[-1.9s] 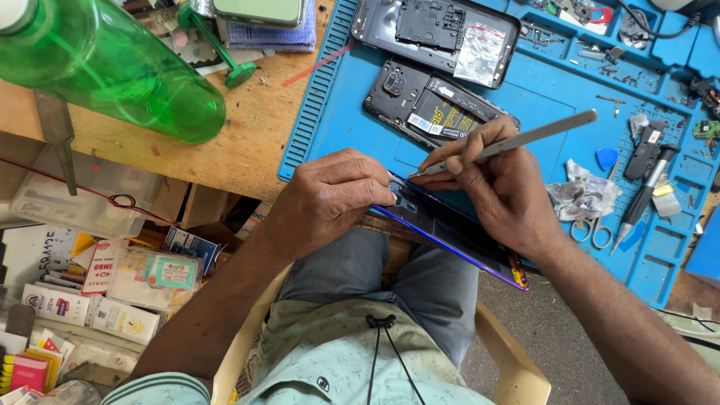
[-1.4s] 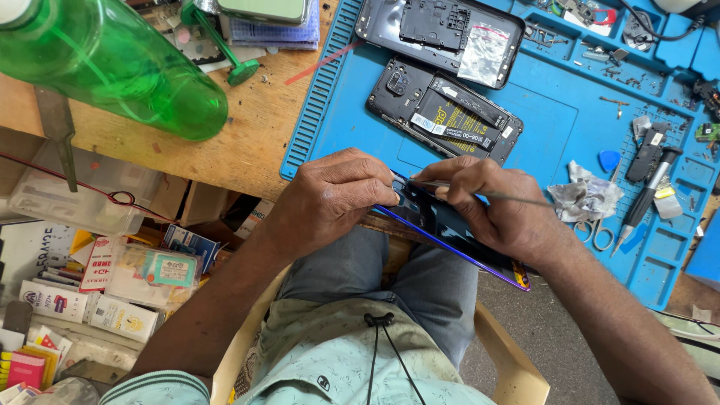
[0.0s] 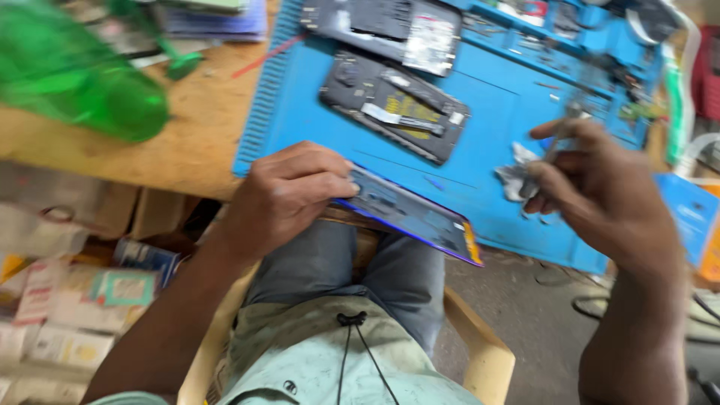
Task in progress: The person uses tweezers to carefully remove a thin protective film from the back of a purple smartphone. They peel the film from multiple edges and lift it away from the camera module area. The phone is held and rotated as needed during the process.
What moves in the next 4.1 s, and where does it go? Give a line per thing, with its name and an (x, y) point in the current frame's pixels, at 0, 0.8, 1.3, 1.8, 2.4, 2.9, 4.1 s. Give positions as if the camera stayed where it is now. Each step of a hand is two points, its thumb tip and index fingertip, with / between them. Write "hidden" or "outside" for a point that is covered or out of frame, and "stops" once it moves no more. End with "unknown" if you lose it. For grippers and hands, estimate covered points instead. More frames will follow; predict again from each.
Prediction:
purple phone back cover: (409, 214) (405, 226) (409, 228) (412, 227) (412, 226) (411, 229) (411, 233)
metal tweezers: (574, 110) (537, 167) stops
small blue side button strip: (434, 183) hidden hidden hidden hidden (450, 174) hidden
left hand: (336, 192)/(349, 187) (333, 199)/(346, 195) (342, 206)/(354, 197) (346, 205)/(355, 200) (345, 203)/(358, 196) (345, 204)/(353, 196) (343, 223)/(355, 213)
right hand: (533, 165)/(536, 133) (432, 188)/(437, 180) (395, 187)/(396, 178) (396, 182)/(396, 178) (395, 183)/(395, 176) (419, 175)/(417, 166) (404, 180)/(413, 172)

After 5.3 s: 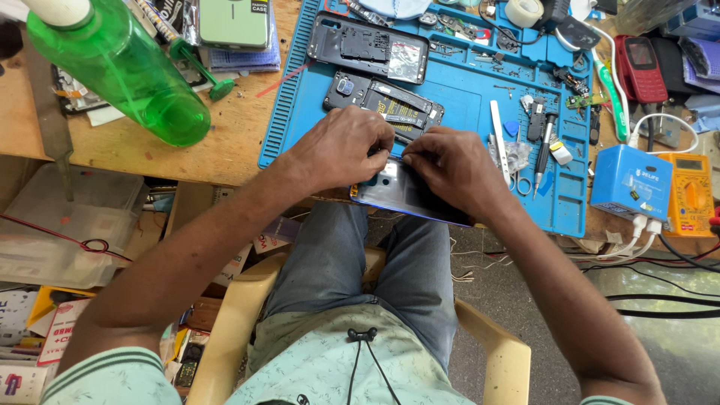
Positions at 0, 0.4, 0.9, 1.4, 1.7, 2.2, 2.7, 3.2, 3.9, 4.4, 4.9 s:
metal tweezers: (499, 143) (499, 143) (499, 143) (499, 143) (499, 143) (530, 96) (536, 111) (535, 78) (476, 123) (471, 123) (483, 149)
crumpled grey-white cloth: (512, 155) (512, 155) (512, 155) (512, 155) (507, 147) (500, 133) (450, 133) (446, 110) stops
left hand: (386, 149)/(387, 144) (381, 156)/(382, 155) (377, 156)/(382, 158) (384, 156)/(378, 157) (379, 155)/(374, 157) (373, 158)/(368, 160) (370, 158)/(359, 162) (372, 159)/(359, 162) (383, 154)/(368, 160) stops
right hand: (409, 158)/(408, 153) (411, 162)/(409, 157) (408, 161)/(406, 159) (406, 160)/(403, 158) (456, 132)/(457, 125) (515, 126)/(523, 93) (487, 135)/(506, 125) (481, 104)/(479, 103) (429, 152)/(422, 149) (428, 149)/(421, 148) (432, 168)/(420, 160)

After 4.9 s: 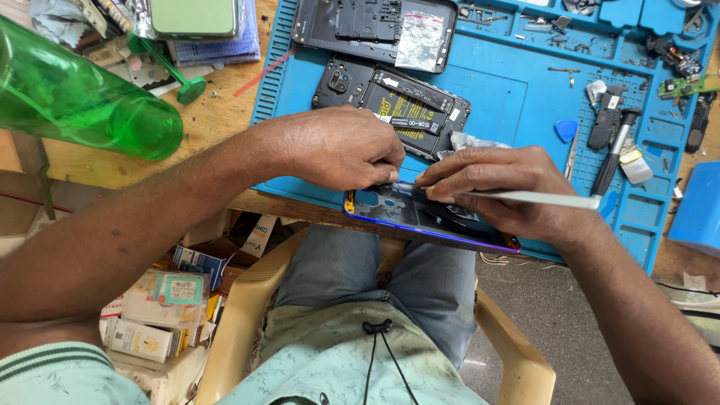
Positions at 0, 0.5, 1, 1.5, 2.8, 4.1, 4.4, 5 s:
metal tweezers: (512, 196) (512, 190) (504, 191) (501, 189) (499, 175) (492, 169) (490, 175) (489, 187)
left hand: (391, 179)/(377, 179) (389, 179)/(374, 178) (390, 178)/(378, 179) (389, 178)/(376, 181) (385, 178)/(368, 176) (386, 177)/(367, 181) (378, 179)/(364, 183) (374, 176)/(354, 182)
right hand: (449, 202)/(431, 193) (445, 200)/(430, 185) (444, 199)/(428, 185) (442, 199)/(426, 182) (441, 186)/(428, 173) (432, 184)/(422, 171) (432, 189)/(421, 177) (432, 197)/(417, 184)

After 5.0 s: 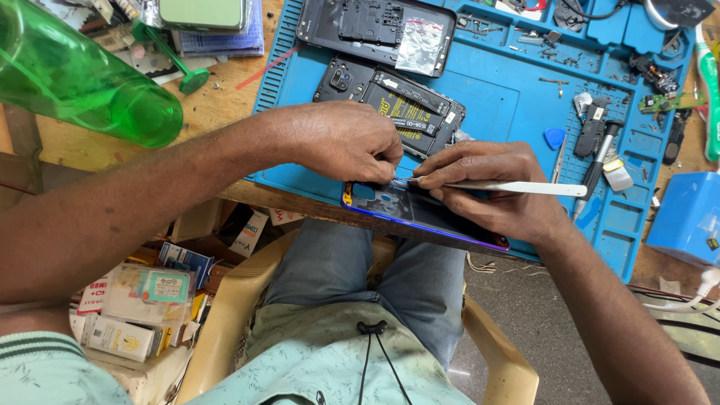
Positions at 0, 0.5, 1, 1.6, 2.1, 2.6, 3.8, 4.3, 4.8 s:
metal tweezers: (495, 186) (497, 181) (501, 174) (497, 174) (495, 174) (496, 188) (497, 198) (498, 170) (495, 165)
right hand: (437, 194)/(423, 181) (443, 192)/(427, 176) (438, 181)/(431, 168) (433, 188)/(428, 169) (430, 188)/(424, 172) (431, 198)/(423, 179) (436, 198)/(423, 179) (437, 181)/(426, 167) (431, 180)/(424, 169)

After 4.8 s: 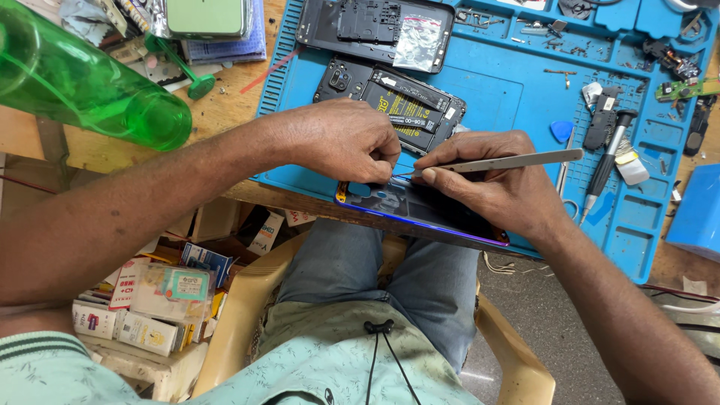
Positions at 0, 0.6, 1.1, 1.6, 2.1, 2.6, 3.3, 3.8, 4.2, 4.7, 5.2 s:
metal tweezers: (493, 163) (494, 165) (491, 165) (493, 183) (488, 185) (487, 211) (488, 185) (488, 185) (490, 180) (487, 211) (487, 195)
right hand: (428, 178)/(422, 168) (431, 179)/(424, 167) (430, 178)/(420, 166) (432, 189)/(418, 172) (430, 191)/(415, 175) (433, 204)/(414, 191) (434, 192)/(419, 178) (430, 190)/(419, 174) (434, 186)/(421, 170) (434, 202)/(416, 189) (430, 196)/(419, 182)

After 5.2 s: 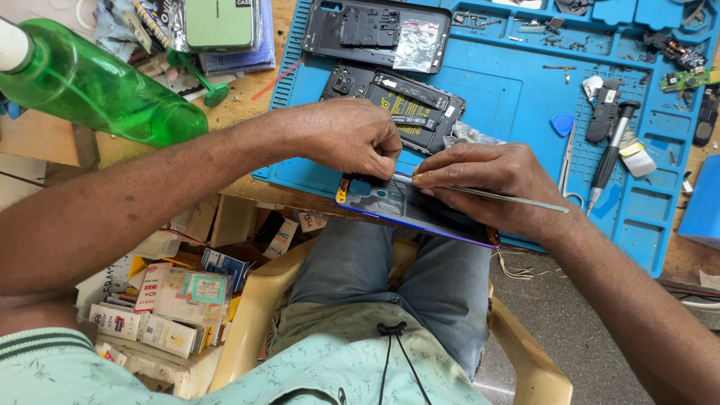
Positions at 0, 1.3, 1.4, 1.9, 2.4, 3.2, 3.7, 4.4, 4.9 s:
purple phone back cover: (416, 208) (422, 200) (423, 197) (417, 205) (425, 195) (427, 199) (427, 198) stops
metal tweezers: (488, 195) (568, 165) (601, 141) (503, 140) (448, 161) (440, 155) (438, 156) (497, 137) (468, 151)
crumpled grey-white cloth: (469, 135) (519, 134) (545, 136) stops
left hand: (381, 169)/(361, 172) (387, 168)/(381, 169) stops
right hand: (432, 196)/(420, 183) (532, 159)/(528, 143) (566, 141)/(566, 135) (490, 129)/(488, 123) (422, 176)/(419, 164) (412, 174)/(410, 161) (416, 173)/(413, 158) (449, 133)/(441, 126) (431, 156)/(414, 137)

